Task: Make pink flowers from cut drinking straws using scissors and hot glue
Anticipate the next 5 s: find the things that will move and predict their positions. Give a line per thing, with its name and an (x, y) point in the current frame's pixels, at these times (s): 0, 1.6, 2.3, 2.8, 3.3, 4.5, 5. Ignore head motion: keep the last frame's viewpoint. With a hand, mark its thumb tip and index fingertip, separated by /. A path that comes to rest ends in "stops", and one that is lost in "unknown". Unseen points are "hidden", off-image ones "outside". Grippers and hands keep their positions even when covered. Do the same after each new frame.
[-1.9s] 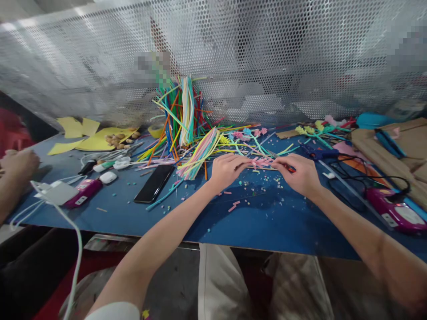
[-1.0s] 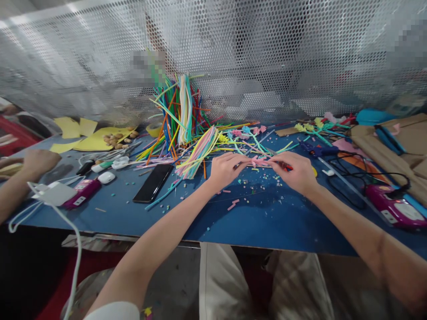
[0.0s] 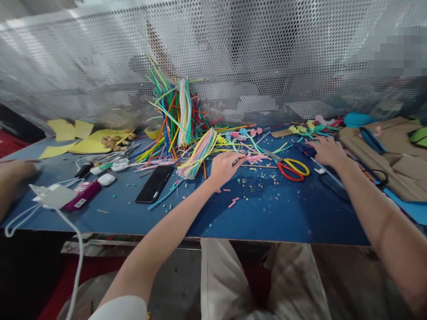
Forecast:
pink flower sprig: (256, 158) (255, 162) (255, 163) (254, 163) (246, 151) (242, 149) (246, 152)
blue hot glue gun: (310, 150) (295, 160) (293, 162) (292, 162) (300, 148) (303, 153) (303, 153)
short pink straw piece: (218, 191) (218, 191) (218, 191) (218, 191) (218, 191) (221, 189) (240, 187)
left hand: (246, 160)/(245, 158) (248, 164)/(247, 162) (249, 164)/(248, 162) (249, 164)/(248, 162) (239, 153)/(239, 153) (235, 151)/(235, 150) (239, 154)/(238, 152)
right hand: (318, 153)/(309, 148) (283, 170)/(292, 172) (283, 169)/(291, 171) (281, 170)/(291, 173) (303, 156)/(303, 141) (225, 190)/(225, 194) (256, 176)/(250, 178)

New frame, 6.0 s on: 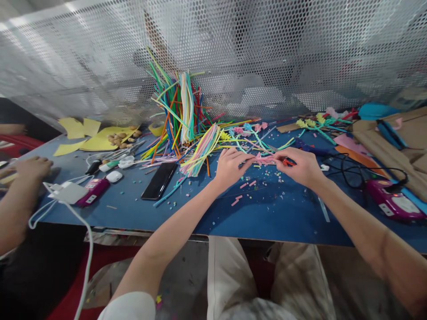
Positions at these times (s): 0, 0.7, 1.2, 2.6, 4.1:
pink flower sprig: (264, 160) (262, 160) (263, 160) (262, 158) (245, 141)
red and yellow scissors: (288, 163) (288, 163) (288, 163) (288, 163) (286, 154)
left hand: (255, 162)/(254, 159) (254, 161)/(253, 158) (255, 162)/(253, 159) (252, 160)/(251, 158) (237, 147)/(235, 147)
right hand: (278, 161)/(274, 162) (277, 162)/(273, 163) (277, 161)/(273, 162) (277, 157)/(273, 157) (279, 159)/(289, 152)

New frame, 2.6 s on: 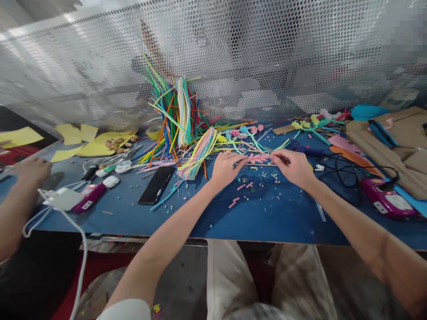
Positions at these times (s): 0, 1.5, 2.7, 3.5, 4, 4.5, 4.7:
pink flower sprig: (258, 159) (241, 143) (242, 144) (249, 150) (249, 152) stops
red and yellow scissors: (285, 161) (280, 155) (277, 157) (284, 158) (284, 162) stops
left hand: (248, 162)/(247, 160) (233, 149)/(231, 150) (235, 151)/(232, 151) (240, 154)/(239, 154) (241, 156)/(240, 156) stops
right hand: (272, 158)/(269, 158) (275, 160)/(284, 153) (273, 161)/(284, 161) (282, 160)/(294, 160) (282, 163)/(295, 162) stops

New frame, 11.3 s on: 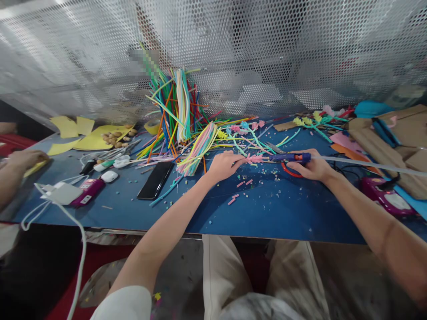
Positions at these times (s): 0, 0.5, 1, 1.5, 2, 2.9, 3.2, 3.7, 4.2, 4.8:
pink flower sprig: (255, 159) (256, 159) (249, 153) (244, 152) (247, 154) (249, 153) (252, 154) (256, 155) stops
blue hot glue gun: hidden (295, 156) (300, 149) (315, 155) stops
short pink straw piece: (249, 181) (249, 181) (249, 181) (247, 182) (266, 164) (267, 160) (268, 155) (269, 153) hidden hidden
left hand: (245, 161)/(245, 161) (244, 161)/(244, 161) (241, 155)/(239, 158) (237, 154)/(235, 158) (240, 155)/(237, 159) (240, 155)/(239, 155) (242, 157)/(242, 156) (246, 158)/(244, 159) stops

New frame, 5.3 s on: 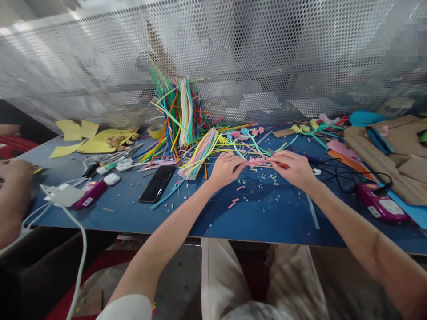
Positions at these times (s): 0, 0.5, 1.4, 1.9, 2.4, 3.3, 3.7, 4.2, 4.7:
pink flower sprig: (258, 163) (257, 164) (259, 164) (259, 163) (259, 163) (252, 152) (245, 143) (248, 149) (247, 151)
red and yellow scissors: (284, 166) (284, 166) (284, 166) (284, 166) (284, 166) (287, 153) (283, 153) (279, 158) (280, 160)
left hand: (247, 165)/(246, 164) (248, 165)/(246, 165) (248, 165)/(246, 166) (248, 165)/(246, 165) (248, 166)/(247, 165) (241, 157)/(242, 154) (236, 152)/(235, 151) (239, 155)/(239, 153) (240, 157)/(240, 154)
right hand: (273, 163)/(266, 162) (273, 164)/(265, 163) (272, 164)/(269, 161) (272, 163)/(269, 157) (292, 157)/(287, 153) (286, 159)/(291, 160) (279, 162)/(288, 156) (275, 166)/(284, 160) (274, 166)/(286, 164)

